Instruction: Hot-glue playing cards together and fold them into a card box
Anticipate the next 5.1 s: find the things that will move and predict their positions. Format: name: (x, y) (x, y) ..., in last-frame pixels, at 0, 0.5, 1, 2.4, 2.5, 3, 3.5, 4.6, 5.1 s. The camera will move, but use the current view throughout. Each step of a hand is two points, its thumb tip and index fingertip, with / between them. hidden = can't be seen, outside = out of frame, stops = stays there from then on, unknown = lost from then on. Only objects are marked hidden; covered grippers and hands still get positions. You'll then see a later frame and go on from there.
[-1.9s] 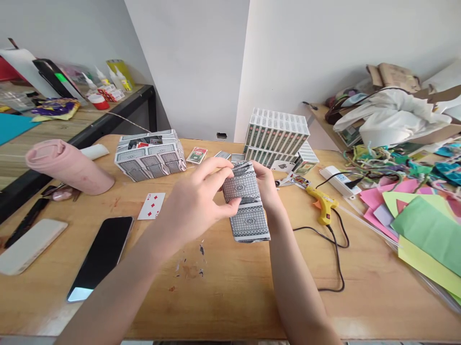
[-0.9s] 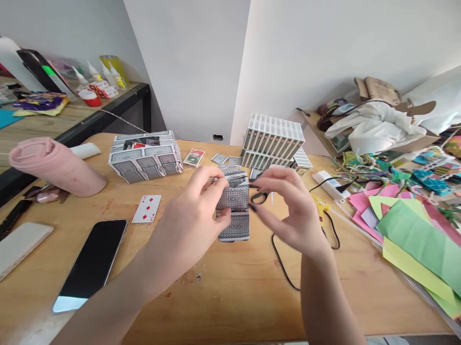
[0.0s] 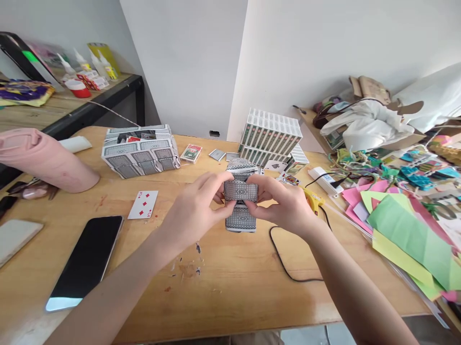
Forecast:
open playing-card box: (241, 196) (241, 195) (241, 194) (237, 192) (236, 189) (214, 179) (217, 181) (218, 179) (218, 177)
yellow hot glue gun: (311, 198) (311, 198) (311, 198) (311, 198) (311, 199) (309, 200) (312, 199) (252, 223) (242, 215)
left hand: (229, 201)/(235, 183) (229, 196)/(235, 185) (229, 193)/(236, 186) (228, 191)/(232, 182) (228, 186)/(230, 177) (195, 178)/(188, 173) (197, 203)/(189, 203) (201, 201)/(194, 203) (203, 201)/(196, 204)
right hand: (249, 202)/(245, 189) (248, 201)/(241, 189) (250, 203)/(247, 184) (246, 198)/(238, 180) (243, 192)/(231, 172) (305, 194)/(310, 198) (303, 202)/(308, 206) (240, 227)/(240, 233) (232, 219)/(233, 222)

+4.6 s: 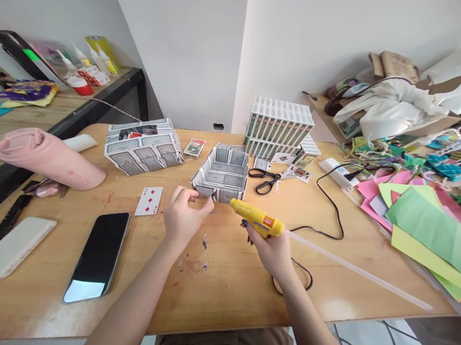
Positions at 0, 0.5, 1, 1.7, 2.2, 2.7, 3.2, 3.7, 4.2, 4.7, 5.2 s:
yellow hot glue gun: (259, 219) (248, 211) (246, 211) (246, 210) (245, 213) (260, 216) (271, 185) (249, 185) (245, 188) stops
right hand: (247, 223)/(246, 230) (237, 216)/(239, 218) (237, 215)/(240, 218) (240, 216)/(242, 219) (241, 218)/(242, 220) (251, 221)/(251, 225) (255, 191)/(258, 192) (235, 193)/(240, 194) (233, 195)/(237, 196) stops

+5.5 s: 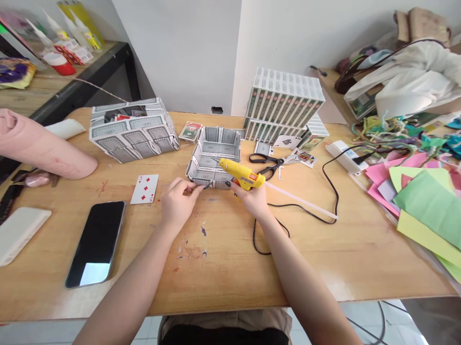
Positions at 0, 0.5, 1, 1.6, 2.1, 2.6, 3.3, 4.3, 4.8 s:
yellow hot glue gun: (243, 174) (244, 175) (253, 174) (285, 172) (276, 197) (254, 203) (257, 197) (288, 192) (292, 181)
left hand: (201, 185)/(195, 191) (192, 185)/(193, 190) (185, 180)/(201, 180) (216, 190)/(218, 191) (220, 192)/(222, 191) (214, 186)/(220, 189) (222, 182)/(225, 179) (208, 184)/(213, 184) (231, 178)/(230, 179)
right hand: (230, 183)/(235, 184) (230, 184)/(235, 183) (236, 182)/(241, 183) (270, 176)/(270, 178) (266, 201)/(264, 201) (246, 208)/(243, 206) (247, 202)/(248, 206) (277, 192)/(274, 198) (280, 181)/(277, 184)

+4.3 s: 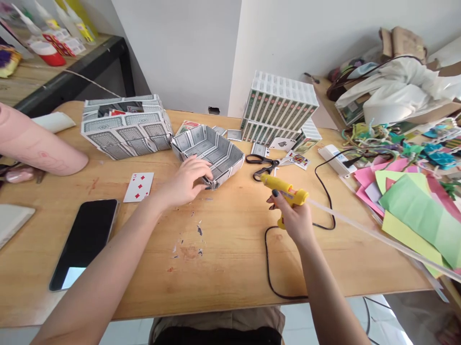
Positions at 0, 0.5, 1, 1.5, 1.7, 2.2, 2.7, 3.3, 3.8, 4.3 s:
open playing-card box: (207, 155) (207, 152) (206, 161) (206, 161) (206, 160) (201, 164) (191, 165) (192, 166) (203, 154) (205, 154)
yellow hot glue gun: (285, 191) (288, 181) (285, 189) (267, 194) (279, 190) (294, 184) (286, 187) stops
left hand: (205, 183)/(210, 183) (228, 178)/(227, 179) (208, 179)/(207, 187) (215, 191)/(219, 188) (225, 189)/(224, 181) (230, 183)/(228, 190) (201, 213)/(200, 211) (199, 208)/(193, 199) (205, 183)/(195, 169) (209, 184)/(195, 168)
right hand: (273, 192)/(270, 198) (277, 181)/(273, 184) (270, 190)/(269, 191) (254, 197)/(254, 201) (264, 192)/(264, 196) (286, 189)/(283, 189) (284, 190)/(290, 207) (221, 190)/(210, 198) (226, 178)/(219, 176) (227, 178)/(221, 175)

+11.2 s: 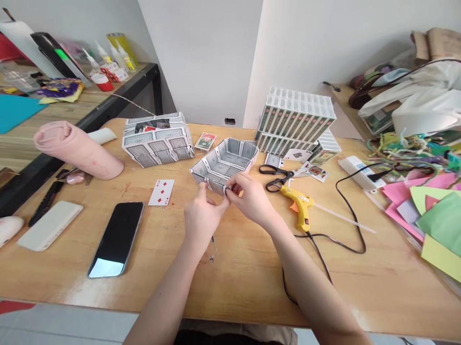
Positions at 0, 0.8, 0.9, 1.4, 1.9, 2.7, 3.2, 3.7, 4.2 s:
left hand: (227, 195)/(211, 186) (224, 197)/(210, 184) (224, 196)/(209, 183) (226, 196)/(210, 182) (226, 196)/(209, 182) (230, 196)/(212, 184) (226, 201)/(219, 190) (223, 194)/(226, 194) (223, 192)/(221, 210)
right hand: (231, 191)/(227, 191) (232, 190)/(229, 190) (231, 190)/(230, 190) (231, 192)/(228, 192) (233, 191)/(226, 187) (239, 192)/(244, 216) (240, 202)/(242, 212) (243, 193)/(247, 195) (245, 192)/(243, 199)

